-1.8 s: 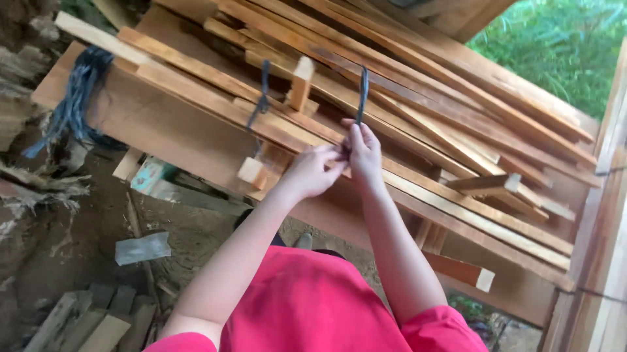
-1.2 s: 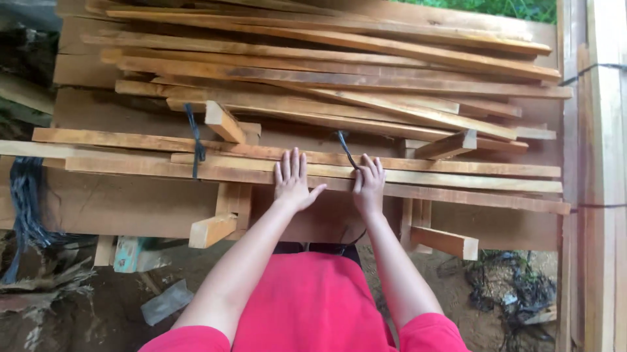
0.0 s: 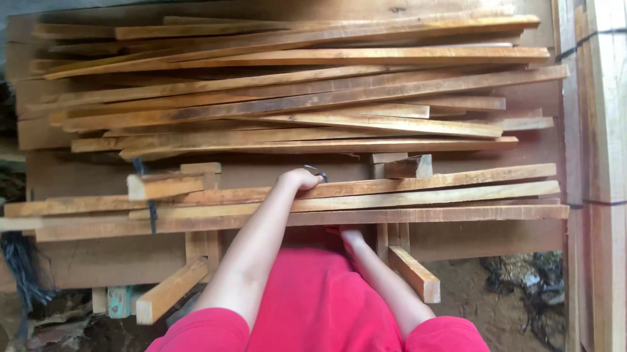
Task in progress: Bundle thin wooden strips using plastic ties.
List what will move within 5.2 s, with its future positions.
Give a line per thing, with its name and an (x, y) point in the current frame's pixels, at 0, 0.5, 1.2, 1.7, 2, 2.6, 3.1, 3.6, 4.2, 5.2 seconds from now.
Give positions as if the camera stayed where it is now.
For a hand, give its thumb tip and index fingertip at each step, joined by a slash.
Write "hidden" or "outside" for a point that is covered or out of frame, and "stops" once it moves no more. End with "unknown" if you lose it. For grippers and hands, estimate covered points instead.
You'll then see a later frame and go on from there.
black plastic tie: (319, 176) (321, 166) (337, 233) (333, 234) (334, 235) (334, 211) (328, 226) (334, 210) (329, 185) (336, 182)
left hand: (322, 179)/(308, 182) (333, 171)/(331, 185) (326, 186)/(326, 186) (330, 185)/(328, 186) (330, 187)/(330, 182) (334, 187)/(335, 180) (334, 186)/(333, 182) (335, 185)/(333, 181) (333, 181)/(329, 184) (329, 183)/(330, 192)
right hand: (340, 216)/(340, 216) (333, 229)/(335, 230) (350, 193)/(336, 210) (350, 192)/(337, 212) (350, 191)/(338, 210) (343, 201)/(332, 220) (325, 234)/(328, 238) (341, 199)/(338, 206) (312, 150)/(310, 161) (335, 195)/(337, 191)

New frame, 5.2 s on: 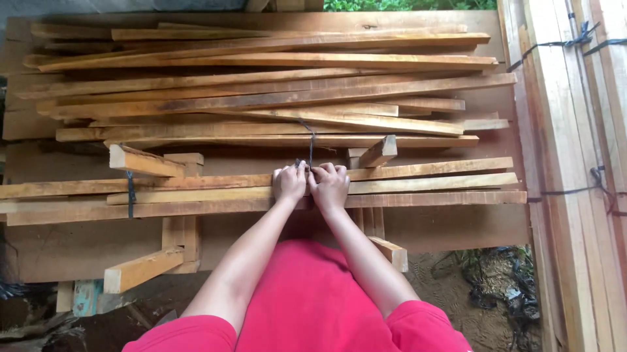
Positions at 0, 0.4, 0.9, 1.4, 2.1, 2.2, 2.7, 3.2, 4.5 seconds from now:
black plastic tie: (311, 162) (313, 163) (314, 157) (305, 164) (314, 168) (314, 167) (302, 160) (295, 190) (316, 149)
left hand: (303, 163)/(305, 174) (297, 144)/(304, 157) (291, 143)/(299, 159) (289, 108)/(296, 126) (292, 161)/(288, 166) (290, 163)/(286, 167) (289, 164)/(284, 168) (289, 131)/(299, 149) (300, 141)/(307, 153)
right hand: (309, 176)/(311, 171) (307, 175)/(311, 176) (314, 164)/(311, 159) (307, 165)/(305, 164) (316, 204)/(314, 206) (314, 219)/(311, 220) (312, 229)/(322, 234) (300, 174)/(299, 187) (314, 152)/(310, 154)

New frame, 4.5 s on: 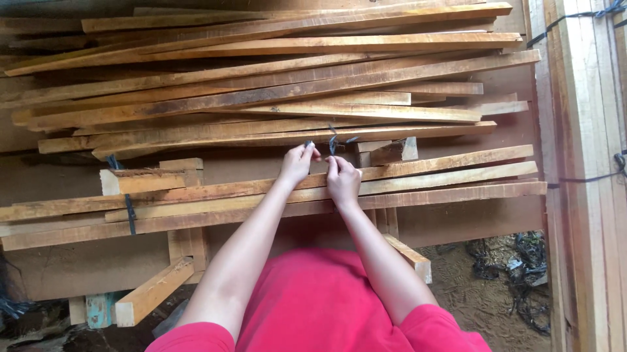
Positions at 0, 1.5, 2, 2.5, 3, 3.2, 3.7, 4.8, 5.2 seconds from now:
black plastic tie: (331, 154) (321, 169) (316, 158) (322, 161) (321, 157) (321, 156) (322, 152) (324, 155) (324, 161)
left hand: (313, 145)/(321, 156) (312, 139)/(317, 150) (314, 144)/(318, 158) (326, 138)/(328, 138) (321, 149)/(320, 157) (318, 139)/(323, 147) (291, 110)/(296, 120) (321, 152)/(324, 151) (322, 150)/(322, 150)
right hand: (330, 159)/(326, 161) (329, 152)/(326, 156) (319, 157)/(318, 158) (318, 160)/(319, 165) (321, 154)/(320, 164) (317, 154)/(318, 164) (319, 152)/(316, 163) stops

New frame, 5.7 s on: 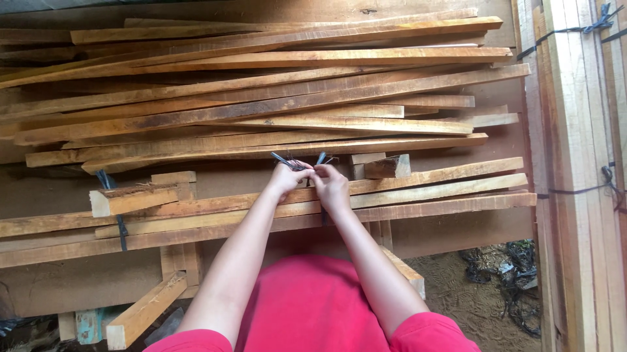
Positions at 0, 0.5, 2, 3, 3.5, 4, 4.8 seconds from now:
black plastic tie: (315, 172) (316, 182) (309, 171) (316, 179) (316, 183) (311, 184) (313, 193)
left hand: (313, 175)/(312, 168) (312, 173)/(311, 167) (311, 166)/(311, 167) (317, 180)/(316, 181) (317, 175)/(317, 176) (310, 173)/(304, 177) (311, 173)/(308, 172)
right hand: (311, 175)/(315, 170) (317, 180)/(315, 183) (316, 177)/(310, 168) (314, 192)/(312, 195) (317, 191)/(312, 194) (316, 199)/(313, 198) (317, 198)/(314, 194)

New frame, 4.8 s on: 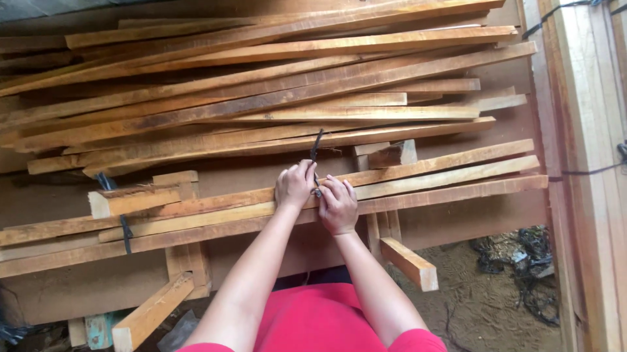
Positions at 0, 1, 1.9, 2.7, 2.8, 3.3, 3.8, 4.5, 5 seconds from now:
black plastic tie: (316, 187) (322, 175) (323, 185) (323, 186) (322, 181) (325, 181) (325, 182) (328, 179) (329, 174)
left hand: (314, 166)/(311, 166) (319, 167)/(318, 169) (319, 177)/(318, 174) (309, 182)/(302, 181) (320, 179)/(313, 184) (331, 174)/(319, 175) (329, 170)/(324, 173) (328, 162)/(332, 167) (330, 166)/(334, 168)
right hand: (320, 191)/(317, 187) (325, 180)/(320, 177) (313, 197)/(325, 201) (328, 192)/(332, 194) (327, 193)/(331, 196) (332, 178)/(325, 182) (319, 195)/(322, 205) (331, 183)/(322, 193) (336, 161)/(332, 172)

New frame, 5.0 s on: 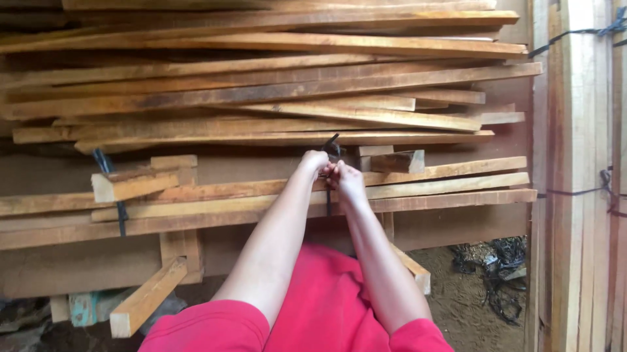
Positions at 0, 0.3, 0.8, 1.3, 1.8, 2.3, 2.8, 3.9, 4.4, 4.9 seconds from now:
left hand: (328, 163)/(332, 166) (329, 164)/(329, 165) (335, 154)/(338, 164) (328, 160)/(332, 165) (331, 149)/(330, 155) (326, 143)/(338, 150) (322, 175)/(331, 169) (327, 168)/(328, 164) (328, 174)/(329, 170) (328, 174)/(329, 171)
right hand: (341, 161)/(336, 172) (326, 187)/(323, 198) (323, 191)/(323, 199) (345, 172)/(338, 186) (337, 178)/(330, 171) (332, 173)/(324, 174) (330, 174)/(324, 175) (333, 172)/(331, 168) (333, 171)/(330, 169) (335, 171)/(345, 166)

